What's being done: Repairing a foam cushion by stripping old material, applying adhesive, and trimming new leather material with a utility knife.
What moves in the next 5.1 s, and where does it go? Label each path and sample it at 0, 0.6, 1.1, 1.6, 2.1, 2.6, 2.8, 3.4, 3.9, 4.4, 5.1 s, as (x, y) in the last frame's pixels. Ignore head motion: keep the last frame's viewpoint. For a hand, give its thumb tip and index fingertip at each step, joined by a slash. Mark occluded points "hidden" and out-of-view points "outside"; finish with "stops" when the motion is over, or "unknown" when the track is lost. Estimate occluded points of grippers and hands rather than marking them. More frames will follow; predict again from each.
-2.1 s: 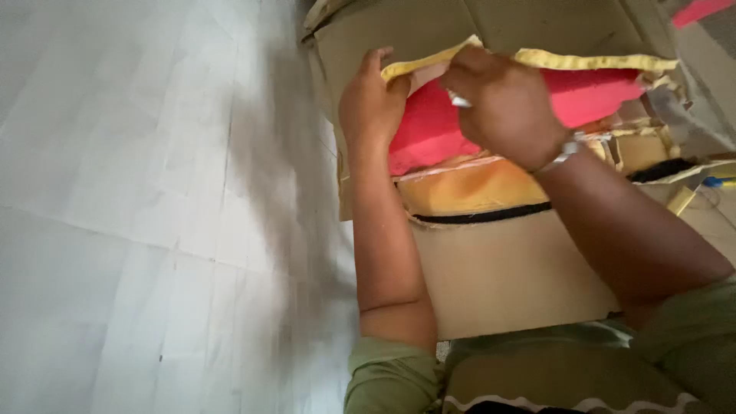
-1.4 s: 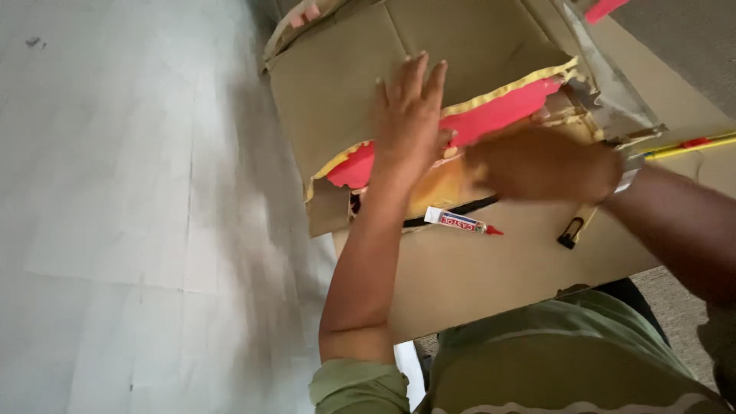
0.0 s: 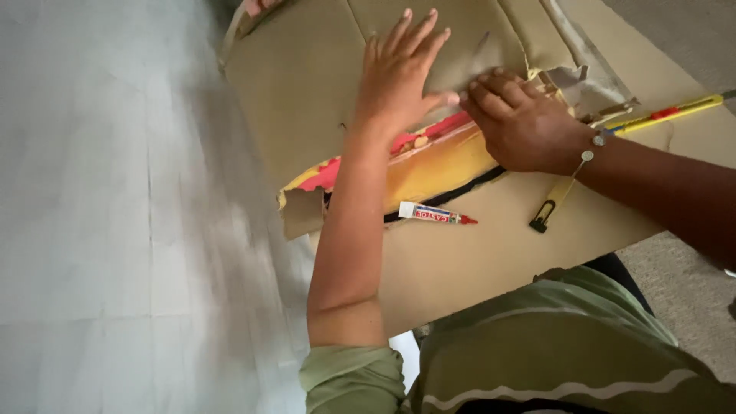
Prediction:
tan leather foam-lined cushion cover: (408, 86) (403, 80) (397, 76) (396, 81) (416, 77) (420, 73) (424, 68) (427, 75) (428, 79) (425, 78) (417, 79)
left hand: (450, 102)/(443, 37) (448, 113)/(430, 38) (446, 101)/(426, 34) (439, 95)/(424, 30) (409, 168)/(375, 81) (360, 149)/(341, 98) (362, 139)/(333, 99) (348, 174)/(323, 107) (395, 198)/(367, 174) (347, 172)/(345, 173) (338, 175)/(334, 174)
right hand: (486, 130)/(465, 93) (482, 96)/(448, 41) (493, 93)/(453, 29) (489, 93)/(457, 27) (489, 94)/(456, 31) (394, 156)/(361, 114) (371, 123)/(348, 86) (394, 163)/(361, 130) (380, 174)/(353, 163) (376, 167)/(349, 159) (392, 163)/(378, 156)

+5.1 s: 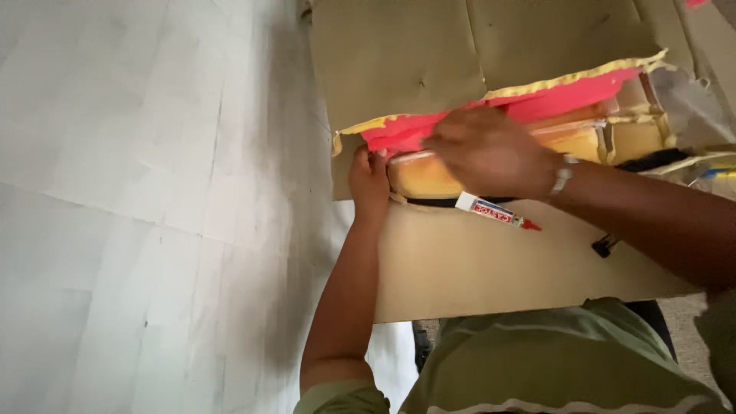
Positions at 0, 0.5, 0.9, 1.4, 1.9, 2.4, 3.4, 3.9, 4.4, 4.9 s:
left hand: (381, 151)/(376, 150) (429, 130)/(412, 100) (496, 112)/(479, 30) (493, 108)/(493, 48) (497, 116)/(490, 51) (508, 108)/(511, 33) (518, 106)/(507, 28) (478, 115)/(458, 39) (487, 104)/(475, 38) (485, 117)/(477, 40)

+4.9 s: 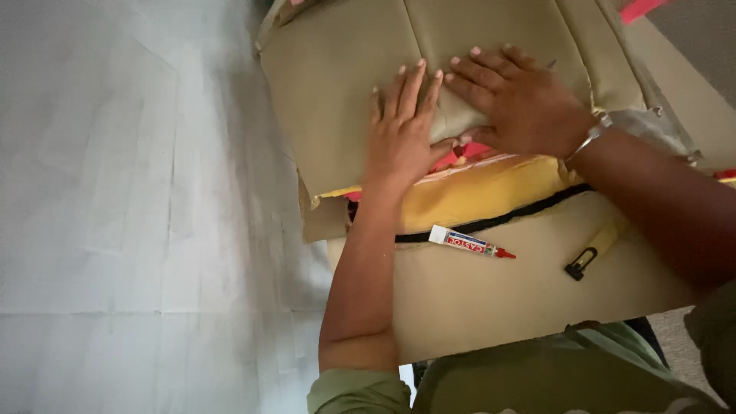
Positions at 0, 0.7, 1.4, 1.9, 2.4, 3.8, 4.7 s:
left hand: (454, 142)/(436, 72) (458, 133)/(443, 78) (461, 134)/(448, 84) (461, 132)/(447, 77) (465, 131)/(449, 77) (450, 129)/(443, 113) (452, 128)/(446, 128)
right hand: (476, 130)/(455, 69) (507, 131)/(483, 55) (534, 120)/(514, 51) (518, 132)/(493, 111) (468, 252)/(456, 244) (469, 123)/(465, 113) (528, 125)/(514, 113)

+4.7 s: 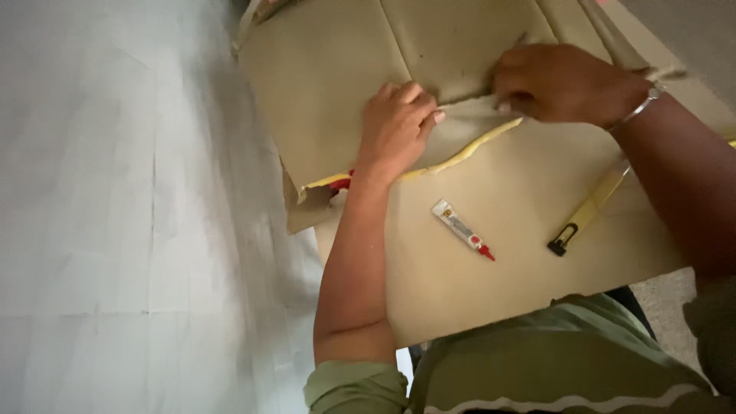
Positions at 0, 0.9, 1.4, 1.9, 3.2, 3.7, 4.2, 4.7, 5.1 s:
left hand: (437, 115)/(431, 115) (458, 118)/(444, 102) (453, 113)/(448, 97) (476, 101)/(482, 64) (477, 97)/(473, 68) (446, 88)/(445, 38) (408, 123)/(397, 105) (409, 131)/(406, 113) (400, 129)/(403, 112)
right hand: (514, 108)/(498, 96) (533, 85)/(525, 82) (519, 87)/(522, 80) (518, 94)/(520, 90) (528, 87)/(503, 48) (488, 93)/(475, 63) (462, 125)/(436, 115) (443, 122)/(432, 100) (428, 109)/(426, 105)

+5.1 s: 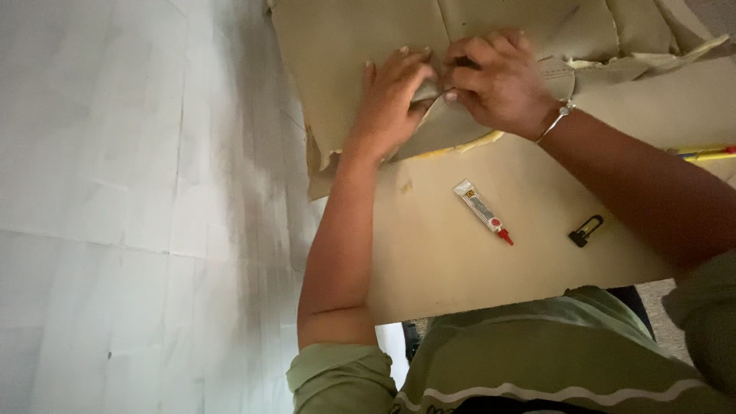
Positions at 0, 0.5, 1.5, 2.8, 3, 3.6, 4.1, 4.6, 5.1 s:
left hand: (423, 106)/(428, 88) (397, 154)/(383, 126) (375, 123)/(369, 122) (372, 150)/(367, 145) (359, 135)/(356, 134) (366, 134)/(363, 131) (365, 130)/(361, 127) (406, 83)/(387, 30) (418, 77)/(417, 38)
right hand: (453, 85)/(452, 80) (453, 83)/(452, 73) (435, 97)/(398, 87) (414, 105)/(423, 100) (412, 102)/(424, 97) (406, 90)/(412, 80) (409, 105)/(404, 101) (404, 109)/(414, 102) (460, 91)/(468, 76)

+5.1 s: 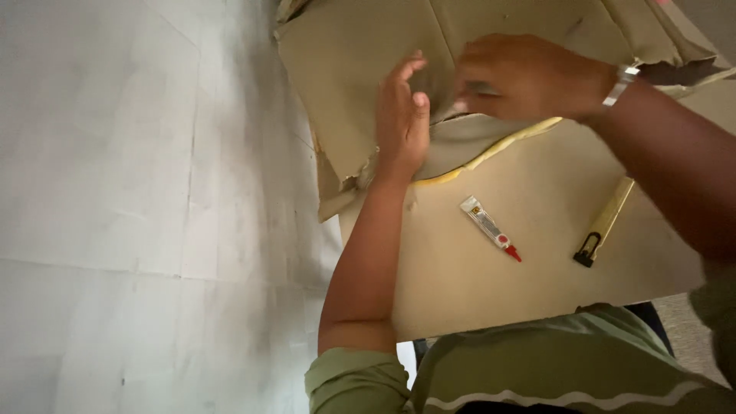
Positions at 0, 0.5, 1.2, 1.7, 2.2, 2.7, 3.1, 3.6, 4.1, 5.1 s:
left hand: (422, 97)/(420, 60) (488, 136)/(455, 109) (469, 109)/(451, 101) (469, 109)/(486, 80) (463, 111)/(489, 79) (463, 114)/(497, 91) (466, 117)/(497, 94) (463, 119)/(498, 97) (470, 119)/(494, 95) (442, 117)/(442, 114)
right hand: (462, 109)/(469, 94) (488, 111)/(489, 107) (511, 113)/(509, 96) (523, 100)/(514, 88) (571, 91)/(565, 79) (560, 85)/(561, 71) (591, 78)/(587, 70) (585, 74)/(587, 63) (491, 120)/(489, 58) (490, 100)/(482, 61)

